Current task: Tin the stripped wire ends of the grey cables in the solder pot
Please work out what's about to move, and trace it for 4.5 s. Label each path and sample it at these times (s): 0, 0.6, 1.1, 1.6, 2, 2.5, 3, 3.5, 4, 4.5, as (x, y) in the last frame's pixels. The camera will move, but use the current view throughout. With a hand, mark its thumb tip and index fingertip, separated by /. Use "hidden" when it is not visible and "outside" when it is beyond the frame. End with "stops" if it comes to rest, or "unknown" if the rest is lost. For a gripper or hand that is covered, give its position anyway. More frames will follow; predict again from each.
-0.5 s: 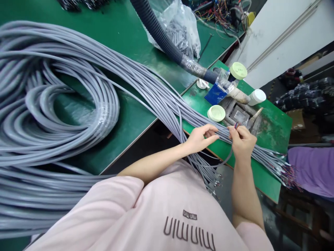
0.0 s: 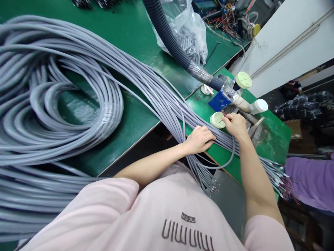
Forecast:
grey cable with stripped wire ends: (230, 160) (235, 158) (238, 159) (237, 159) (238, 159) (239, 159) (230, 169) (226, 173) (223, 175) (222, 178)
left hand: (214, 142)/(215, 141) (214, 144)/(216, 141) (214, 146)/(215, 143) (214, 146)/(215, 142) (214, 146)/(215, 143) (215, 145)/(215, 143) (223, 146)/(223, 140) (230, 147)/(228, 148) (230, 156)/(233, 158) (234, 168)/(230, 170)
right hand: (223, 118)/(223, 121) (235, 117)/(235, 121) (250, 126)/(249, 129) (247, 126)/(246, 129) (246, 126)/(246, 129) (248, 126)/(248, 131) (238, 140)/(235, 145) (226, 154)/(222, 156) (227, 158)/(221, 168) (237, 153)/(236, 153)

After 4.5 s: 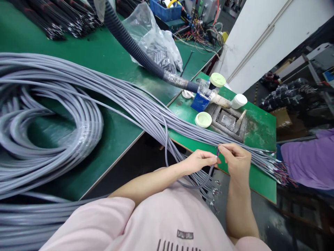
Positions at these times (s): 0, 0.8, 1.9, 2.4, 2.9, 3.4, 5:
grey cable with stripped wire ends: (210, 174) (208, 175) (204, 174) (207, 172) (266, 151) (274, 116) (259, 108)
left hand: (219, 161)/(218, 165) (217, 164)/(215, 166) (210, 154)/(214, 158) (208, 146)/(212, 147) (204, 204)/(217, 203) (205, 152)/(207, 152) (205, 153)/(207, 153)
right hand: (220, 146)/(219, 147) (214, 148)/(216, 153) (216, 150)/(216, 151) (211, 163)/(207, 156) (247, 131)/(240, 125) (230, 106)/(226, 107) (245, 107)/(243, 113)

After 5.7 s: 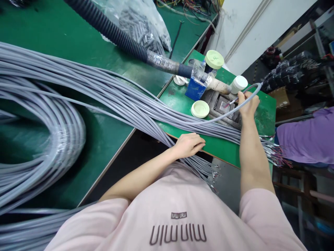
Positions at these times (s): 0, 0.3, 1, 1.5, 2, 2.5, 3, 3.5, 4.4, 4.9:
grey cable with stripped wire ends: (255, 93) (248, 112) (223, 184) (221, 186) (221, 184) (220, 184) (220, 184) (230, 184) (248, 157) (259, 160)
left hand: (204, 145)/(205, 144) (205, 147)/(205, 146) (217, 145)/(217, 154) (217, 147)/(219, 151) (216, 147)/(216, 153) (215, 147)/(214, 153) (214, 145)/(212, 154) (215, 148)/(214, 144) (209, 150)/(212, 149) (225, 157)/(222, 154)

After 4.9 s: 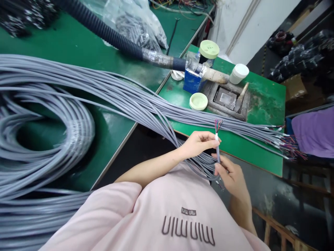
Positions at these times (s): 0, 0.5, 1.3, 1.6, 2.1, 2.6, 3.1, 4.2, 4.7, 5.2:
grey cable with stripped wire ends: (218, 153) (219, 161) (213, 146) (212, 146) (212, 145) (216, 163) (217, 158) (224, 138) (239, 137) (238, 135)
left hand: (221, 144)/(220, 143) (222, 147)/(216, 144) (216, 135)/(212, 133) (213, 131)/(210, 129) (214, 130)/(211, 130) (217, 142)/(216, 141) (216, 134)/(211, 136) (202, 131)/(203, 131) stops
right hand: (218, 166)/(213, 156) (217, 154)/(212, 158) (212, 150)/(207, 151) (211, 150)/(206, 150) (210, 149)/(206, 149) (216, 145)/(211, 151) (217, 136)/(216, 139) (203, 99)/(203, 102) (233, 94)/(234, 95) (233, 97)/(234, 97)

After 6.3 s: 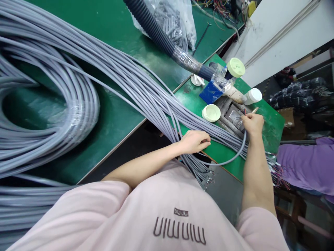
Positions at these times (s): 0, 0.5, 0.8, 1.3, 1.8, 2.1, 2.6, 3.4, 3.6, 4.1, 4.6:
grey cable with stripped wire ends: (238, 153) (224, 169) (218, 171) (219, 173) (212, 180) (210, 179) (210, 176) (212, 174) (212, 175) (208, 174) (293, 166)
left hand: (209, 143)/(209, 143) (219, 149)/(218, 142) (220, 144)/(218, 141) (223, 151)/(222, 145) (219, 167)/(218, 169) (218, 167)/(218, 167) (217, 161)/(218, 162) (216, 147)/(216, 149) (215, 147)/(216, 148) (214, 147)/(216, 150) (215, 210)/(221, 212)
right hand: (243, 117)/(242, 118) (227, 143)/(227, 146) (220, 146)/(218, 148) (221, 157)/(225, 143) (220, 154)/(218, 152) (237, 145)/(230, 148) (224, 150)/(221, 152) (211, 160)/(210, 155) (213, 160)/(210, 155) (210, 161)/(208, 155) (270, 126)/(261, 121)

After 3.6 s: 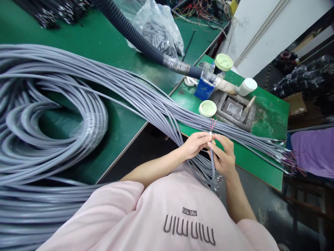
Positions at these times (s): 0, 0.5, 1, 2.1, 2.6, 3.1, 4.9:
grey cable with stripped wire ends: (213, 164) (210, 164) (293, 144) (256, 123) (282, 121) (273, 118) (219, 164)
left hand: (212, 137)/(215, 139) (211, 137)/(215, 140) (218, 194)/(225, 197) (215, 151)/(215, 149) (214, 151)/(215, 148) (215, 150)/(215, 149) (221, 151)/(222, 154)
right hand: (214, 151)/(208, 145) (210, 152)/(206, 145) (263, 108)/(254, 105) (220, 94)/(218, 97) (256, 98)/(252, 100) (251, 99)/(249, 102) (228, 178)/(225, 172)

